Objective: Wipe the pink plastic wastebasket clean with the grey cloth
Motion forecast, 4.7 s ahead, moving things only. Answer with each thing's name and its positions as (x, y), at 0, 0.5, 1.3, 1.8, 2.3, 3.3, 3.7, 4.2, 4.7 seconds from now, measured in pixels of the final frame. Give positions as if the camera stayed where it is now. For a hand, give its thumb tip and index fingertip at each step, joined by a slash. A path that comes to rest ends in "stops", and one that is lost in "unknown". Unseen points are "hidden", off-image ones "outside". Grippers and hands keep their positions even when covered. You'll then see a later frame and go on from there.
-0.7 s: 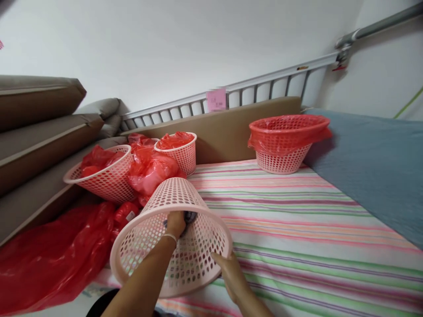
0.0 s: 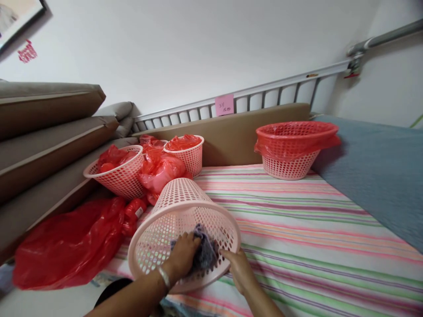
empty pink plastic wastebasket: (184, 233) (177, 233) (175, 239) (172, 239) (170, 244) (180, 238) (185, 237) (183, 239) (173, 239)
grey cloth: (202, 249) (189, 217) (203, 257) (184, 220) (195, 232) (194, 223) (210, 243) (202, 233) (189, 223)
left hand: (193, 251)/(201, 246) (190, 211)/(188, 205) (189, 265)/(200, 258) (184, 215)/(182, 209) (189, 245)/(192, 230) (194, 216)/(191, 209) (198, 256)/(206, 242) (196, 231)/(199, 228) (190, 217)/(188, 211)
right hand: (219, 248)/(217, 239) (217, 247)/(214, 240) (213, 254)/(210, 248) (211, 253)/(208, 246) (211, 254)/(209, 247) (221, 247)/(219, 239) (224, 249)/(221, 241) (224, 253)/(219, 244) (214, 254)/(211, 246)

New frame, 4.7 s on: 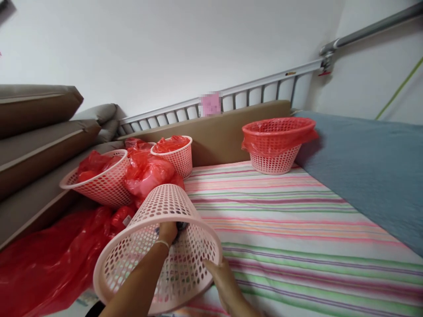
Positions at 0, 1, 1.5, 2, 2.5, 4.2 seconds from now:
empty pink plastic wastebasket: (161, 247) (164, 247) (159, 247) (158, 252) (161, 250) (153, 252)
grey cloth: (180, 227) (184, 231) (186, 244) (189, 261) (178, 225) (175, 230)
left hand: (180, 221)/(178, 215) (180, 232)/(182, 227) unknown
right hand: (204, 259)/(201, 250) (205, 261)/(201, 252) (198, 264)/(195, 256) (201, 264)/(196, 257) (208, 257)/(203, 247) (196, 265)/(192, 260)

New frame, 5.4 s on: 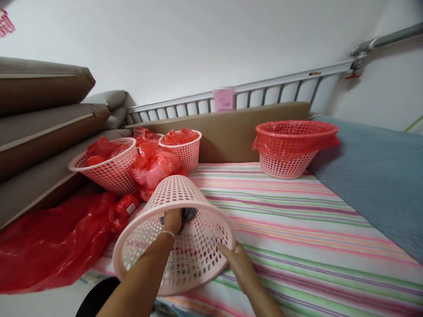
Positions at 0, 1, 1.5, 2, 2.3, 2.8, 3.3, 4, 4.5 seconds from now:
grey cloth: (187, 215) (196, 237) (193, 229) (191, 222) (190, 217) (190, 221) (199, 249) (187, 213) (187, 219)
left hand: (184, 211)/(182, 204) (187, 238)/(192, 232) unknown
right hand: (216, 245)/(213, 239) (212, 253)/(208, 247) stops

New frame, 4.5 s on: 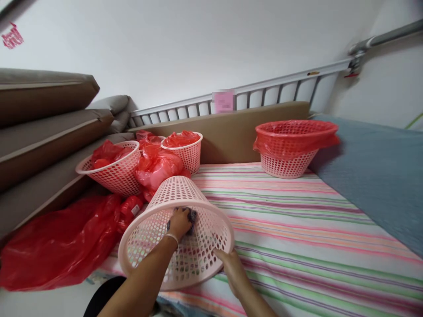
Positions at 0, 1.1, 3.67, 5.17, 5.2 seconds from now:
empty pink plastic wastebasket: (176, 233) hidden (157, 245) stops
grey cloth: (190, 219) (175, 233) (181, 222) (175, 228) (181, 230)
left hand: (191, 220)/(189, 214) (182, 223)/(181, 216) (140, 219)/(154, 208) (130, 243)/(145, 220) (130, 243)/(144, 220)

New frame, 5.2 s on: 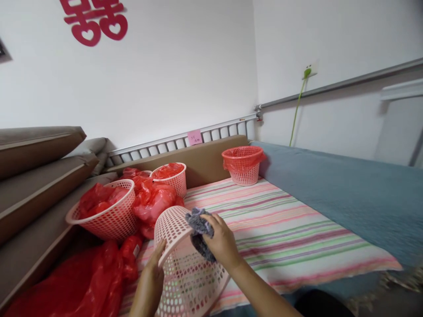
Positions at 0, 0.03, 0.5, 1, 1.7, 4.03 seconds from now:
empty pink plastic wastebasket: (186, 260) (186, 260) (182, 266) (179, 272) (177, 276) hidden
grey cloth: (200, 232) (204, 232) (196, 237) (171, 253) (210, 251) (219, 254)
left hand: (161, 268)/(168, 243) (160, 268)/(167, 243) (157, 262)/(165, 239) (161, 262)/(166, 247) (145, 280)/(159, 248) unknown
right hand: (208, 233)/(200, 216) (211, 232)/(203, 216) (204, 235)/(197, 222) (177, 258)/(170, 247) (211, 236)/(207, 226) (222, 242)/(217, 230)

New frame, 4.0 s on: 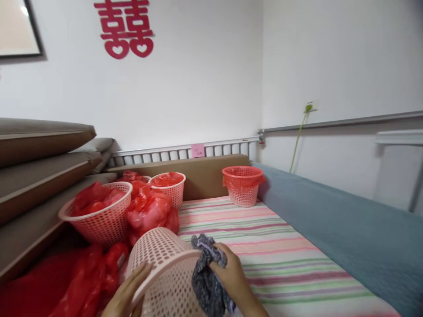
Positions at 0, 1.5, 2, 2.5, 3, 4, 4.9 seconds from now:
empty pink plastic wastebasket: hidden (181, 277) (166, 290) (169, 286) (170, 285) (171, 285) (164, 285)
grey cloth: (209, 276) (150, 280) (182, 264) (212, 276) (156, 270) (194, 251) (210, 292)
right hand: (213, 263)/(209, 249) (168, 286)/(156, 279) (189, 267)/(181, 251) (213, 260)/(211, 249) (168, 283)/(159, 270) (199, 251)/(192, 239) (212, 274)/(208, 266)

